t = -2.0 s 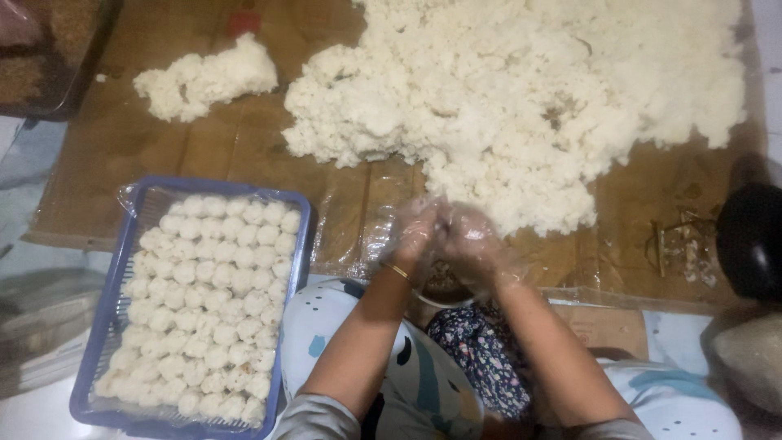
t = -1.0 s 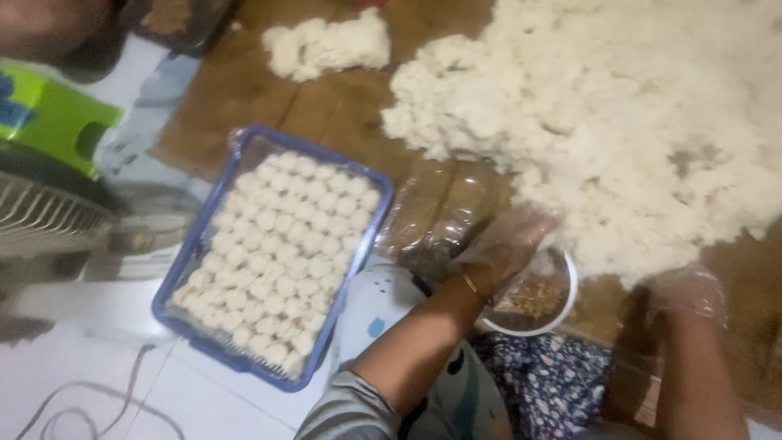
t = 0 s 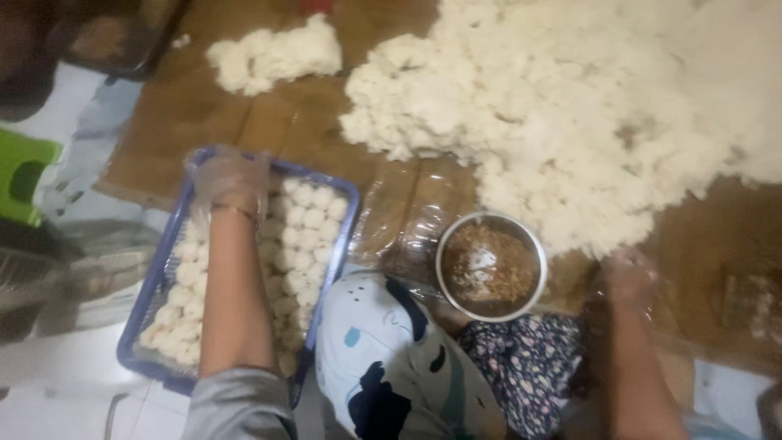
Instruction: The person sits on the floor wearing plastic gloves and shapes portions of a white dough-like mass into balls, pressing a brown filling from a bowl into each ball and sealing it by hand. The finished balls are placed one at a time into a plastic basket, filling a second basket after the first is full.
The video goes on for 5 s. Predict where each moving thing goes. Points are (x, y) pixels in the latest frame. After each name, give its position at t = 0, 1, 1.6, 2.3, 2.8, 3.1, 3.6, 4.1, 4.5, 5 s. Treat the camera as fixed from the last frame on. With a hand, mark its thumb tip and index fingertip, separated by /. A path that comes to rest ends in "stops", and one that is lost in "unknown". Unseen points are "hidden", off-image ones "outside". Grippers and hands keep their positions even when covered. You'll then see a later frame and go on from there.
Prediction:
white dough ball: hidden (465, 201) (485, 225) (488, 219) (478, 236) (478, 233) (507, 222) (486, 231) (487, 218) (473, 217)
left hand: (265, 154)/(231, 153) (451, 173)/(471, 174) (480, 214)/(484, 210) (478, 195)/(497, 200) (473, 204)/(487, 208) (480, 204)/(496, 211) (492, 192)/(496, 208) (485, 205)/(493, 213) (479, 193)/(495, 206) (485, 188)/(486, 190)
right hand: (616, 250)/(620, 254) (479, 237)/(480, 222) (498, 236)/(496, 231) (508, 238)/(507, 234) (485, 246)/(482, 230) (475, 242)/(474, 227) (518, 197)/(508, 202) (492, 239)/(484, 226) (520, 214)/(525, 196) (472, 236)/(469, 235)

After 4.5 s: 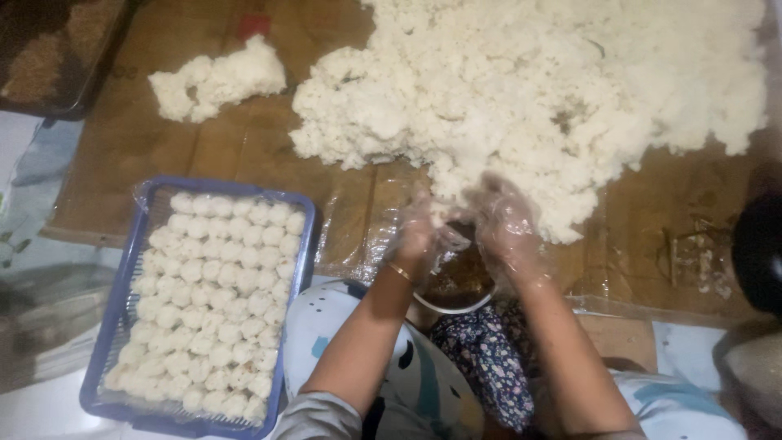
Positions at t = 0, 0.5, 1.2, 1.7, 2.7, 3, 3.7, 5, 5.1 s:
white dough ball: (442, 214) (425, 214) (263, 219) (159, 222) stops
left hand: (431, 191)/(449, 201) (432, 185)/(435, 187) (176, 212)/(173, 196) (276, 155)/(257, 143) (443, 200)/(449, 196) (443, 210)/(446, 200) (431, 197)/(444, 194) (425, 188)/(428, 193) (432, 199)/(433, 194)
right hand: (466, 205)/(469, 188) (423, 232)/(421, 232) (554, 241)/(565, 228) (552, 237)/(557, 236) (425, 266)/(437, 259) (439, 244)/(443, 241) (467, 220)/(458, 217) (432, 220)/(427, 205) (433, 227)/(426, 210)

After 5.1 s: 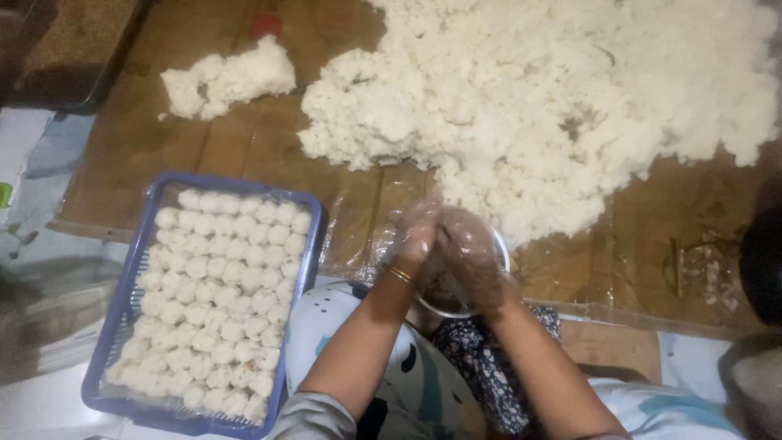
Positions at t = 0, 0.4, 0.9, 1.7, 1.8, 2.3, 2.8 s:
blue basket of dough balls: (205, 304) (205, 304) (205, 304) (205, 304) (205, 304) (205, 304) (234, 287)
white dough ball: (439, 226) (441, 215) (452, 230) (159, 196) (164, 190) (154, 203) hidden
left hand: (439, 202)/(440, 197) (449, 200)/(453, 203) (471, 217)/(461, 219) (157, 179)/(177, 199) (164, 182)/(175, 192) (223, 248)/(180, 222) (193, 406)/(221, 379)
right hand: (440, 230)/(434, 213) (486, 204)/(489, 184) (452, 237)/(452, 230) (590, 257)/(587, 250) (590, 259)/(587, 252) (588, 269)/(585, 262) unknown

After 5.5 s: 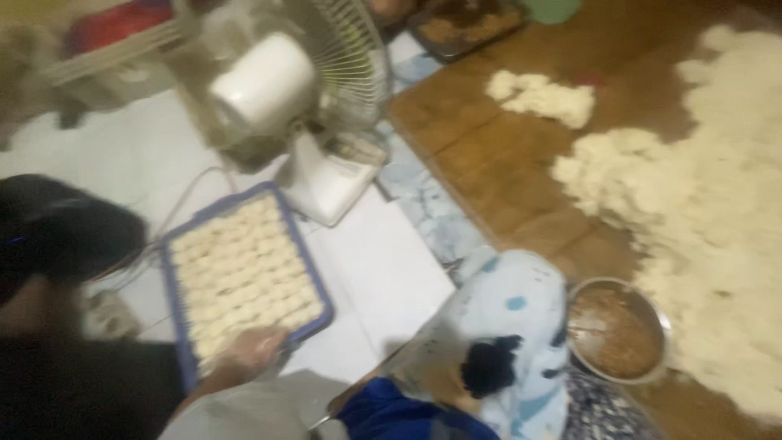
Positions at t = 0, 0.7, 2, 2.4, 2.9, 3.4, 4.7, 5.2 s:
blue basket of dough balls: (244, 286) (336, 193) hidden hidden hidden hidden hidden hidden
round metal bowl of filling: (616, 330) (616, 330) (586, 339) (580, 317) (669, 354) outside outside outside
left hand: (281, 350)/(275, 348) (617, 229)/(620, 218) (581, 294)/(582, 288) (569, 277)/(558, 270) (636, 307)/(620, 301) outside outside outside

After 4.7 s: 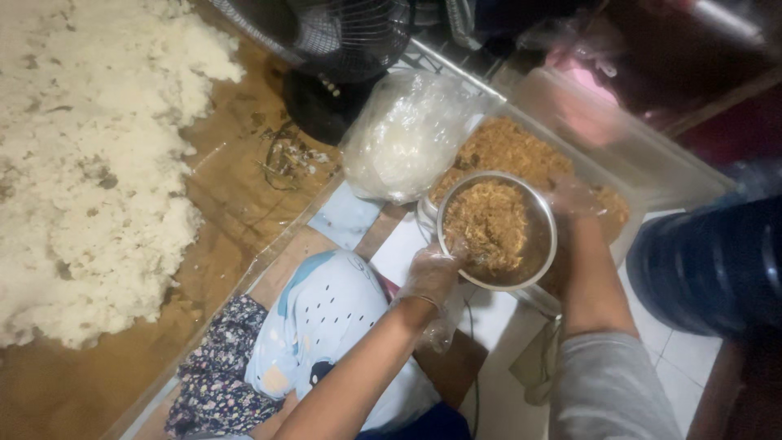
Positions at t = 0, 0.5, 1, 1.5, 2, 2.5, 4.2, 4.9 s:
round metal bowl of filling: (496, 230) (501, 226) (502, 227) (498, 223) (501, 221) (497, 217) (159, 356) (122, 382)
left hand: (465, 251)/(460, 254) (467, 249)/(459, 255) (472, 252)/(461, 253) (465, 266)/(466, 256) (465, 254)/(467, 250) (470, 250)/(461, 252) (115, 403)/(118, 403) (24, 345)/(4, 350)
right hand: (525, 194)/(543, 179) (551, 188)/(549, 184) (513, 215)/(512, 187) (512, 192)/(507, 162) (529, 187)/(537, 163) (468, 242)/(474, 198) (252, 182)/(239, 158) (433, 94)/(440, 91)

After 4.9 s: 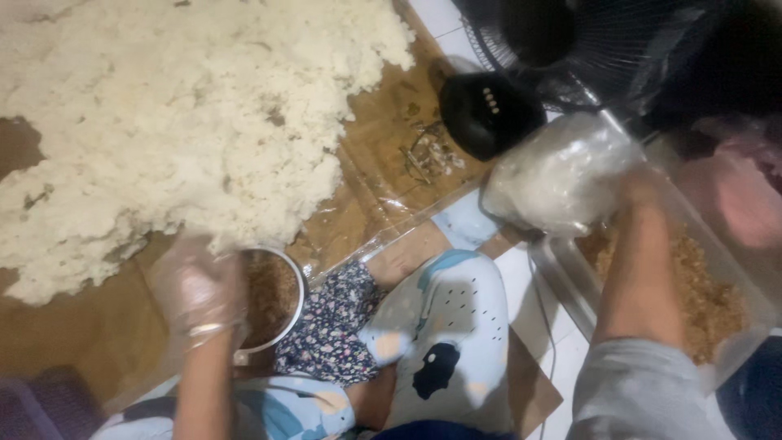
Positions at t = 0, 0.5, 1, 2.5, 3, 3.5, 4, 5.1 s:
clear plastic sheet: hidden hidden (564, 194) outside outside outside outside outside
left hand: (234, 240)/(213, 238) (526, 223)/(551, 179) (551, 181)/(563, 174) outside outside outside outside outside
right hand: (613, 145)/(616, 143) (629, 173)/(632, 169) (546, 193)/(556, 175) outside outside (52, 430)/(18, 425) outside outside

